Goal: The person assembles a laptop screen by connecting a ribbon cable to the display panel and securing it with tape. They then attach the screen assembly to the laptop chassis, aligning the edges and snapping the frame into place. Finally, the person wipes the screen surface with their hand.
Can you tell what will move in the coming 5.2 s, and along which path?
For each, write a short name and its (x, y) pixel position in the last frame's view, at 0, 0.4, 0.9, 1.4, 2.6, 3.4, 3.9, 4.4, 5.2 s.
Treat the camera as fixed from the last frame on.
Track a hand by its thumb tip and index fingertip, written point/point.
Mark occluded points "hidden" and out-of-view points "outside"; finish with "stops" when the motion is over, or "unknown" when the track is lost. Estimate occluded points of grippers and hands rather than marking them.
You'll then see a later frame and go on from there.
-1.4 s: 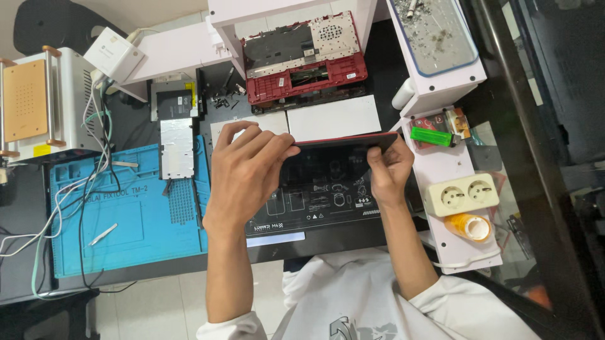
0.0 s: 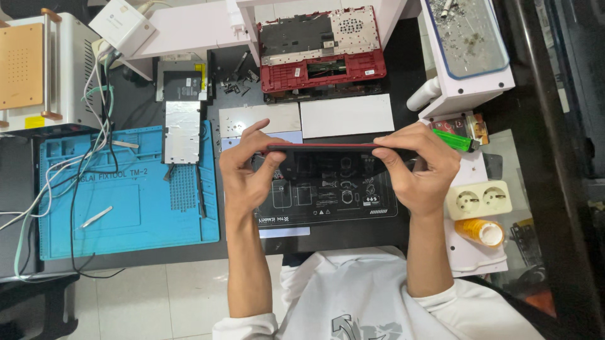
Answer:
black and red laptop screen assembly: (326, 161) (326, 157) (338, 167) (327, 179) (340, 168) (320, 165) (316, 172) (310, 173) (313, 163)
left hand: (289, 152)/(286, 145) (296, 163)/(290, 157) (285, 164)/(286, 160) (341, 177)/(336, 170) (328, 171)/(329, 168) (252, 188)/(241, 161) (243, 178)/(248, 173) (269, 155)/(265, 150) (247, 111)/(253, 116)
right hand: (373, 146)/(384, 140) (373, 147)/(384, 141) (394, 150)/(404, 150) (376, 172)/(381, 164) (365, 165)/(363, 155) (322, 169)/(324, 161) (269, 182)/(270, 175) (326, 160)/(339, 154) (376, 133)/(376, 123)

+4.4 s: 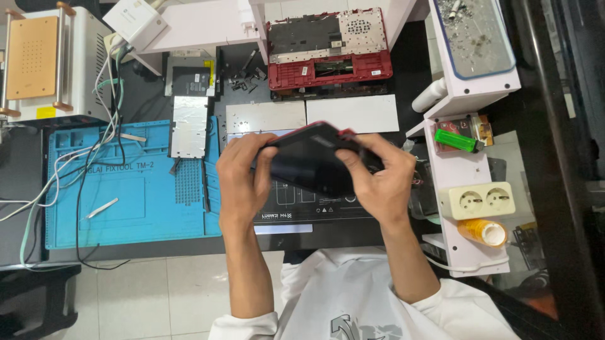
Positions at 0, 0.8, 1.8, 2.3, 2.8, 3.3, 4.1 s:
black and red laptop screen assembly: (317, 163) (320, 155) (345, 113) (340, 117) (341, 114) (340, 120) (355, 105)
left hand: (277, 143)/(272, 138) (256, 99)/(261, 105) (370, 146)/(374, 106) (356, 106)/(354, 62) (375, 122)/(379, 77) (357, 98)/(349, 51) (351, 189)/(365, 158)
right hand: (333, 150)/(346, 145) (382, 126)/(383, 117) (406, 117)/(391, 106) (402, 123)/(383, 111) (408, 124)/(392, 109) (411, 126)/(391, 109) (441, 118)/(417, 94)

